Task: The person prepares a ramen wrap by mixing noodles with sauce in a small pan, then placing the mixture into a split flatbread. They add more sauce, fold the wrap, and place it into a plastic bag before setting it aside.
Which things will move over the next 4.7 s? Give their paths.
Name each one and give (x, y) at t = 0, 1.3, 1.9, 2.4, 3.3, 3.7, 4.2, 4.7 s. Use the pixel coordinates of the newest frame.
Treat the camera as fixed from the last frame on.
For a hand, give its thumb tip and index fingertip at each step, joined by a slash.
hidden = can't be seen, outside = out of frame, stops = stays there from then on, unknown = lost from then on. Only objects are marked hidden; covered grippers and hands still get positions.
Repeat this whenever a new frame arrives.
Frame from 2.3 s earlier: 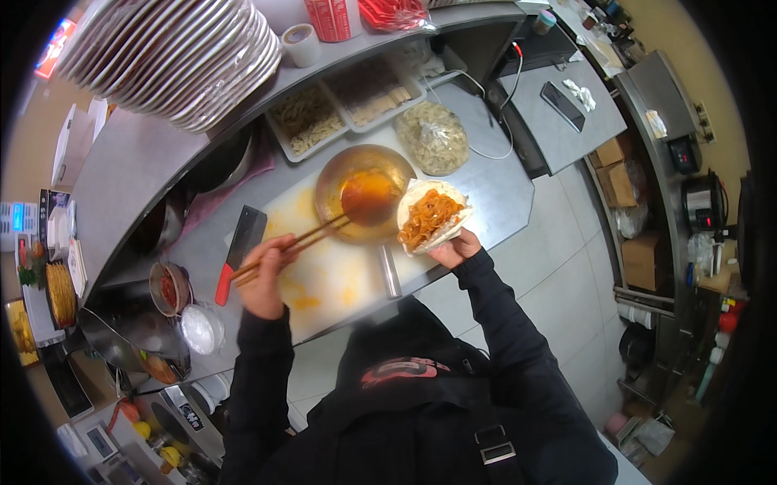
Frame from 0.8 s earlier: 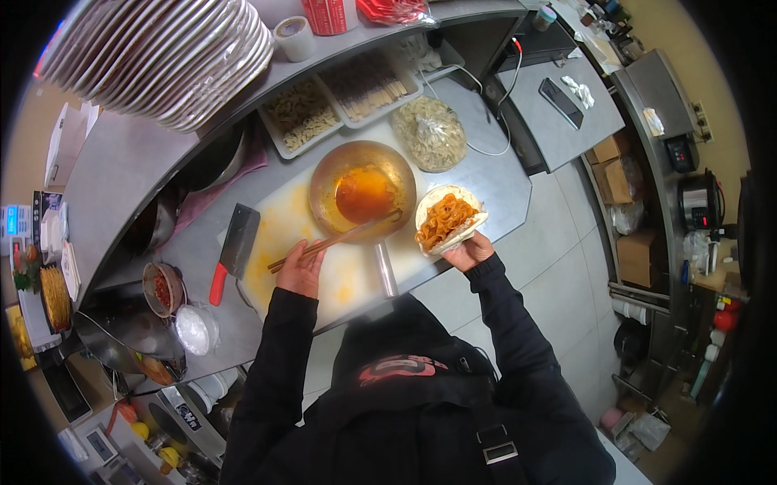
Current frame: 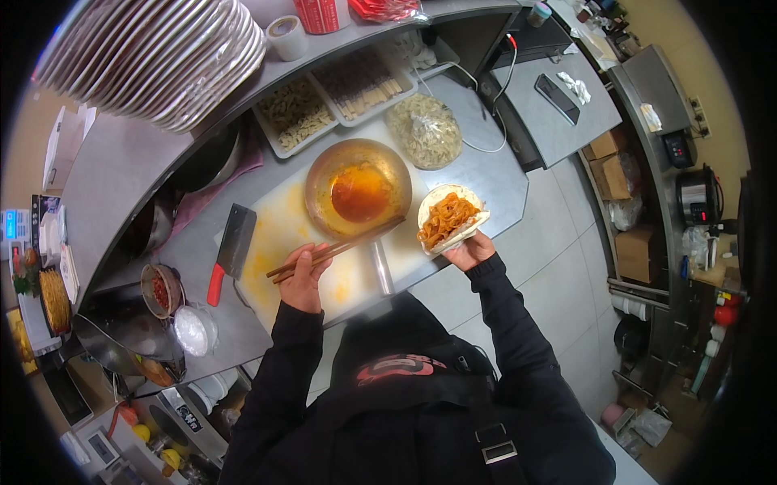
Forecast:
wooden chopsticks: (335, 249) (329, 245) (338, 248) (331, 250) (340, 237) (341, 234) (341, 233) (360, 251)
filled flatbread in paper sleeve: hidden (450, 221) (451, 223) (452, 225) (449, 228) (440, 226) (434, 225) (433, 225)
left hand: (304, 253)/(311, 243) (297, 251)/(304, 240) (306, 252)/(313, 242) (303, 253)/(309, 242) (312, 245)/(323, 235) (313, 242)/(323, 231) (313, 242)/(323, 231) (334, 260)/(346, 250)

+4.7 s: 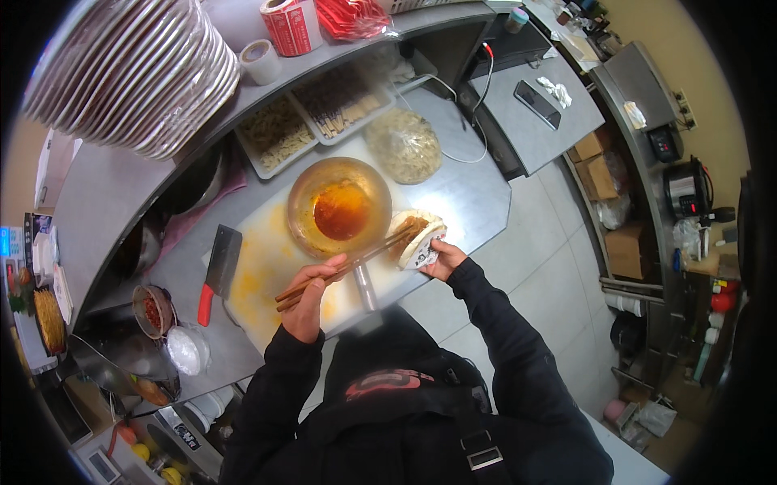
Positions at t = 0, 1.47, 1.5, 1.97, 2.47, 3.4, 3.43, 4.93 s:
wooden chopsticks: (342, 269) (237, 212) (235, 212) (165, 297) hidden hidden hidden hidden
filled flatbread in paper sleeve: (416, 239) (443, 249) (443, 249) (424, 251) (369, 283) (445, 268) (444, 267) (339, 263)
small steel pan with handle: (339, 209) (339, 209) (339, 209) (339, 209) (339, 209) (329, 214) (326, 215) (240, 229)
left hand: (317, 279)/(328, 269) (208, 236)/(214, 228) (208, 238)/(213, 229) (162, 314)/(158, 301) (131, 255)/(135, 258) (355, 286)/(354, 291) (349, 290)/(347, 296) (226, 359)/(217, 354)
right hand: (431, 241)/(415, 234) (463, 239)/(437, 227) (463, 239)/(436, 228) (446, 252)/(413, 229) (391, 281)/(360, 253) (468, 280)/(444, 245) (466, 277)/(441, 243) (356, 272)/(332, 247)

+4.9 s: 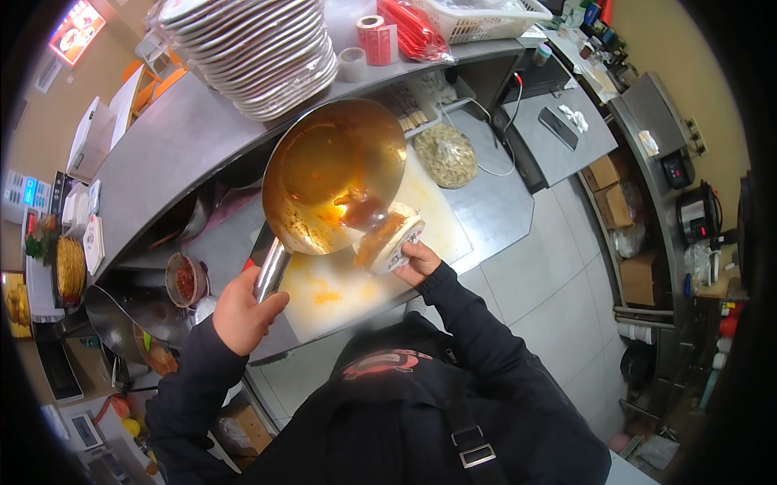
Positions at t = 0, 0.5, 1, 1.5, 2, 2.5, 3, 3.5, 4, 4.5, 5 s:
filled flatbread in paper sleeve: (390, 239) (396, 236) (391, 235) (380, 234) (386, 234) (391, 236) (425, 233) (410, 232) (370, 235) (320, 258) (268, 255)
small steel pan with handle: (334, 176) (342, 180) (347, 184) (355, 188) (317, 177) (303, 191) (309, 222) (354, 204) stops
left hand: (286, 297)/(275, 295) (288, 305)/(277, 301) (287, 306)/(272, 297) (288, 308)/(272, 292) (288, 305)/(279, 302) (296, 313)/(292, 316) (317, 310)/(319, 317) (336, 273)/(336, 272) (196, 274)/(186, 273) (166, 236)/(168, 234) (171, 257)/(171, 250)
right hand: (405, 246)/(385, 226) (411, 241)/(392, 223) (407, 240)/(389, 222) (396, 238)/(376, 221) (404, 240)/(383, 221) (409, 242)/(385, 224) (441, 240)/(419, 218) (432, 243)/(402, 210) (381, 226)/(358, 217) (330, 262)/(315, 231) (276, 255)/(266, 235)

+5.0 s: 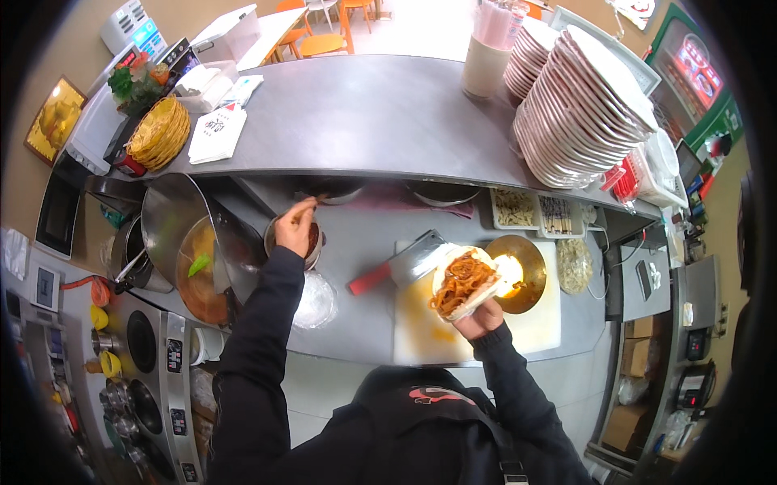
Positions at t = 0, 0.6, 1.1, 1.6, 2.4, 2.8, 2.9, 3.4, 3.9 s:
wooden chopsticks: (307, 206) (309, 209) (296, 211) (279, 213) (474, 275) (505, 285) (515, 287) (548, 296) (573, 294)
filled flatbread in paper sleeve: (466, 283) (468, 281) (494, 294) (517, 309) (558, 325) (556, 308) (555, 306) (550, 304) (537, 306)
left hand: (309, 211)/(313, 205) (306, 210)/(310, 202) (285, 209)/(287, 202) (263, 214)/(264, 209) (457, 268)/(460, 265) (471, 268)/(479, 261) (485, 273)/(492, 266) (520, 301)/(532, 300) (555, 298)/(573, 295)
right hand: (486, 290)/(465, 262) (488, 292)/(463, 260) (512, 305)/(489, 275) (531, 316)/(516, 290) (571, 338)/(559, 311) (568, 324)/(557, 299) (566, 320)/(555, 296) (562, 319)/(548, 294) (553, 319)/(534, 295)

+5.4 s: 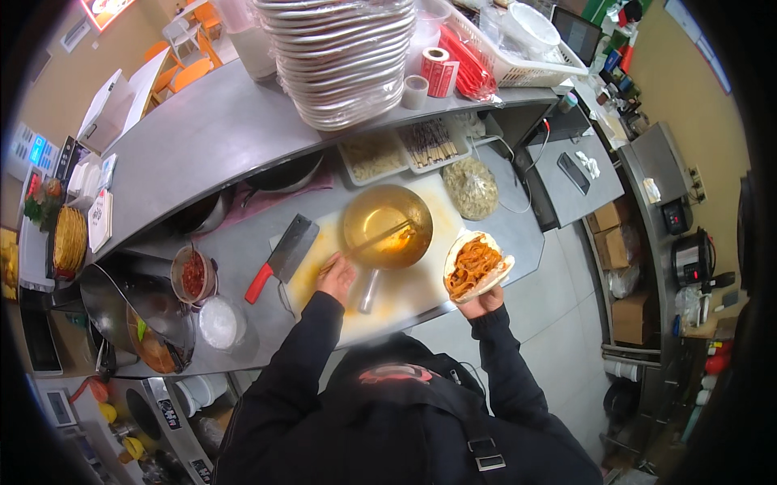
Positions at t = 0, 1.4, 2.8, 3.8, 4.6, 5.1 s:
filled flatbread in paper sleeve: (476, 267) (381, 277) (453, 196) (394, 245) (447, 273) (445, 282)
white bowl covered in a clear plastic bag: (533, 28) (533, 28) (533, 28) (493, 202) (438, 288) (429, 287)
left hand: (339, 260)/(340, 255) (376, 297)/(362, 232) (452, 201)/(429, 182) (389, 262)/(364, 240) (445, 288)/(432, 270) (442, 299)/(437, 280)
right hand: (492, 266)/(470, 248) (393, 295)/(373, 261) (493, 192)/(486, 179) (535, 215)/(528, 209) (461, 304)/(453, 295) (461, 271)/(456, 267)

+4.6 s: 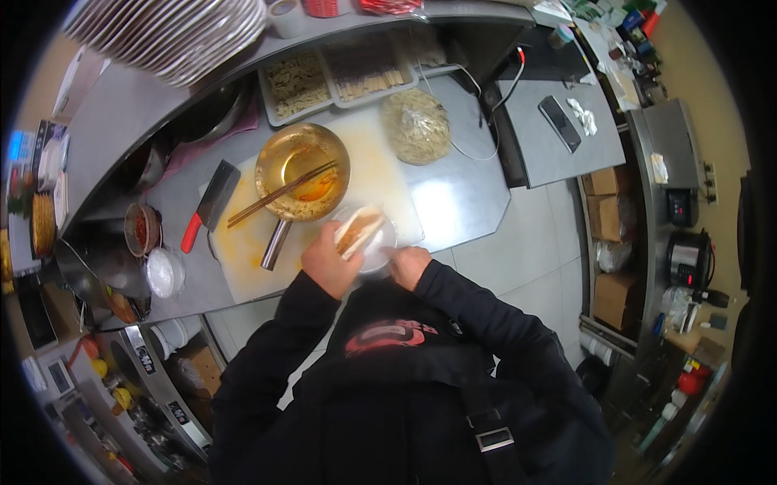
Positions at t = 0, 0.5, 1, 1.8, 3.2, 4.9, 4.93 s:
filled flatbread in paper sleeve: (359, 232) (366, 239) (360, 244) (368, 251) (383, 223) (395, 199) (396, 200)
white bowl covered in a clear plastic bag: (367, 241) (359, 239) (358, 241) (369, 243) (397, 225) (399, 213) (399, 214)
left hand: (356, 249)/(340, 227) (362, 258)/(355, 236) (355, 261)/(348, 241) (359, 266)/(355, 245) (376, 243)/(369, 224) (388, 212)/(382, 192) (387, 213)/(381, 193)
right hand: (392, 264)/(385, 251) (397, 224)/(393, 218) (391, 219)/(390, 217) (405, 230)/(401, 223) (426, 206)/(428, 207) stops

